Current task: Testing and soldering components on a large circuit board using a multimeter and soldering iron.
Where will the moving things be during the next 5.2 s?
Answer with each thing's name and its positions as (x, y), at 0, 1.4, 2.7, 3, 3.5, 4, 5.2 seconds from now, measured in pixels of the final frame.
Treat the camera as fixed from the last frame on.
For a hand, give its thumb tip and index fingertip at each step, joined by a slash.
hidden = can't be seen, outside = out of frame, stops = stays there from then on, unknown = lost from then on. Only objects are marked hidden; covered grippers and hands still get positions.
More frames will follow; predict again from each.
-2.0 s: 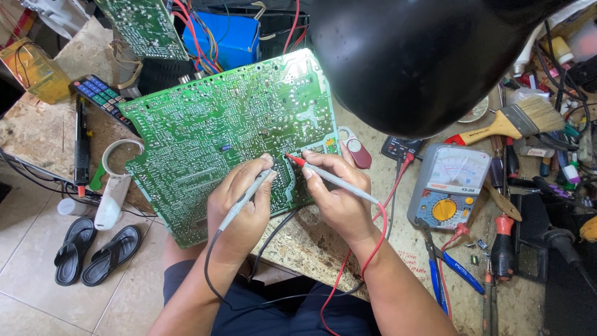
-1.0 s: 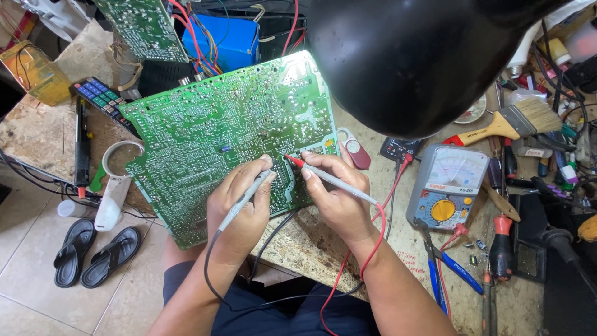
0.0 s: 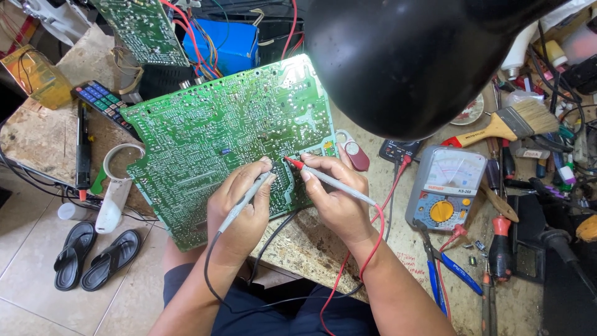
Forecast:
gray multimeter probe with red tip and lead: (330, 181) (333, 180) (342, 178) (340, 181) (335, 184) stops

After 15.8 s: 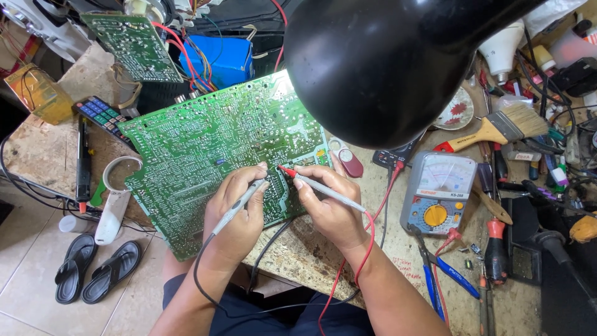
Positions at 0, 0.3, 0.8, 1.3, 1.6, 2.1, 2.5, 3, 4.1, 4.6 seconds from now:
gray multimeter probe with black lead: (238, 205) (238, 205) (237, 206) (242, 205) (225, 208) (230, 202) (233, 203) stops
left hand: (265, 182)/(263, 177) (265, 182)/(263, 177) (266, 183)/(263, 176) (263, 183)/(262, 175) (252, 180)/(249, 172) (254, 181)/(252, 171) (255, 181)/(255, 171) stops
right hand: (296, 179)/(297, 172) (296, 180)/(296, 172) (295, 180)/(296, 172) (297, 180)/(297, 173) (307, 176)/(309, 166) (297, 177)/(298, 169) (292, 180)/(292, 174) stops

